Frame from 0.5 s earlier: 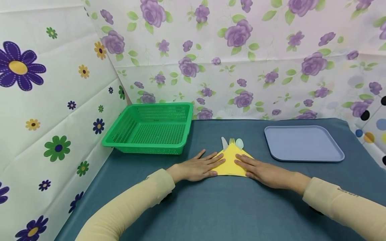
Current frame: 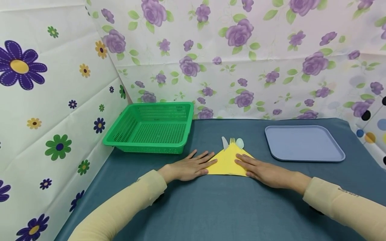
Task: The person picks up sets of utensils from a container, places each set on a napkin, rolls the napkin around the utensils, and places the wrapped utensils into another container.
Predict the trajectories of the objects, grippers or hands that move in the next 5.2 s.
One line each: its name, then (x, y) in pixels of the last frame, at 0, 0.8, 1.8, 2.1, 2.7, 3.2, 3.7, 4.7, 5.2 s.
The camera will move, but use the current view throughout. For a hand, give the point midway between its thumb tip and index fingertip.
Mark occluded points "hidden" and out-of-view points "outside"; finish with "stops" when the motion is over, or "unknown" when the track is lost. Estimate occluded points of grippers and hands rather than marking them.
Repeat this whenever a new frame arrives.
left hand: (210, 165) (204, 164) (202, 170) (201, 170) (200, 171) (200, 170) (198, 170) (210, 169) (205, 168)

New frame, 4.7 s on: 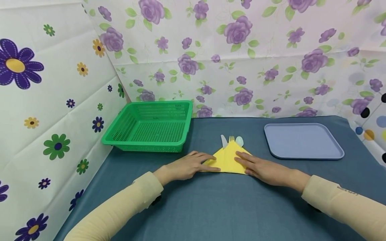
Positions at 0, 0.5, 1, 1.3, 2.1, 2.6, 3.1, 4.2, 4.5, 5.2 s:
left hand: (209, 168) (204, 167) (194, 165) (195, 169) (209, 166) (224, 158) (225, 160) (225, 160) (227, 160) (231, 161)

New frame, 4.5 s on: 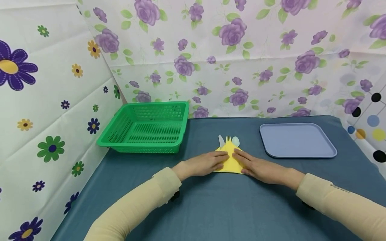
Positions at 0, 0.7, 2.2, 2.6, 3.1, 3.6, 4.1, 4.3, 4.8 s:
right hand: (234, 162) (246, 167) (255, 166) (250, 163) (250, 163) (249, 163) (248, 164) (245, 159) (238, 160)

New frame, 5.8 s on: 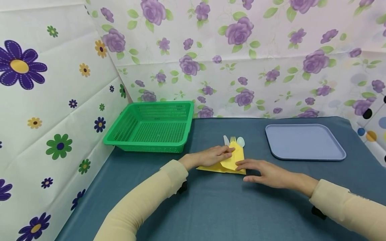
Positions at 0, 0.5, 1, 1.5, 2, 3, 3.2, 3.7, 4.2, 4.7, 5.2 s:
left hand: (229, 154) (229, 163) (225, 169) (223, 170) (222, 170) (226, 169) (225, 169) (225, 170) (225, 170) (221, 170) (217, 170)
right hand: (236, 172) (236, 173) (238, 164) (236, 161) (234, 163) (234, 163) (234, 162) (233, 159) (231, 161) stops

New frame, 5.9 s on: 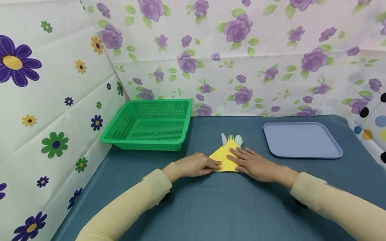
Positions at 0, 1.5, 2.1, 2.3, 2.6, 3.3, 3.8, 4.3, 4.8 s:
left hand: (215, 169) (212, 166) (207, 158) (207, 159) (206, 159) (203, 158) (202, 160) (203, 158) (207, 156)

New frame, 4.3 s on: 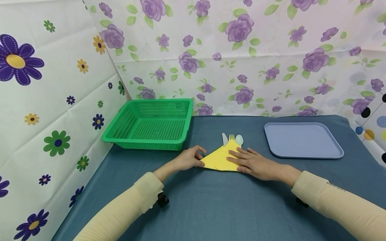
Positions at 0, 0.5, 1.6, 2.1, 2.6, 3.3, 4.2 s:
yellow napkin: (224, 158) (225, 158) (227, 157) (229, 157) (230, 157) stops
left hand: (204, 157) (208, 155) (216, 155) (217, 156) (221, 156) (227, 157) (229, 160)

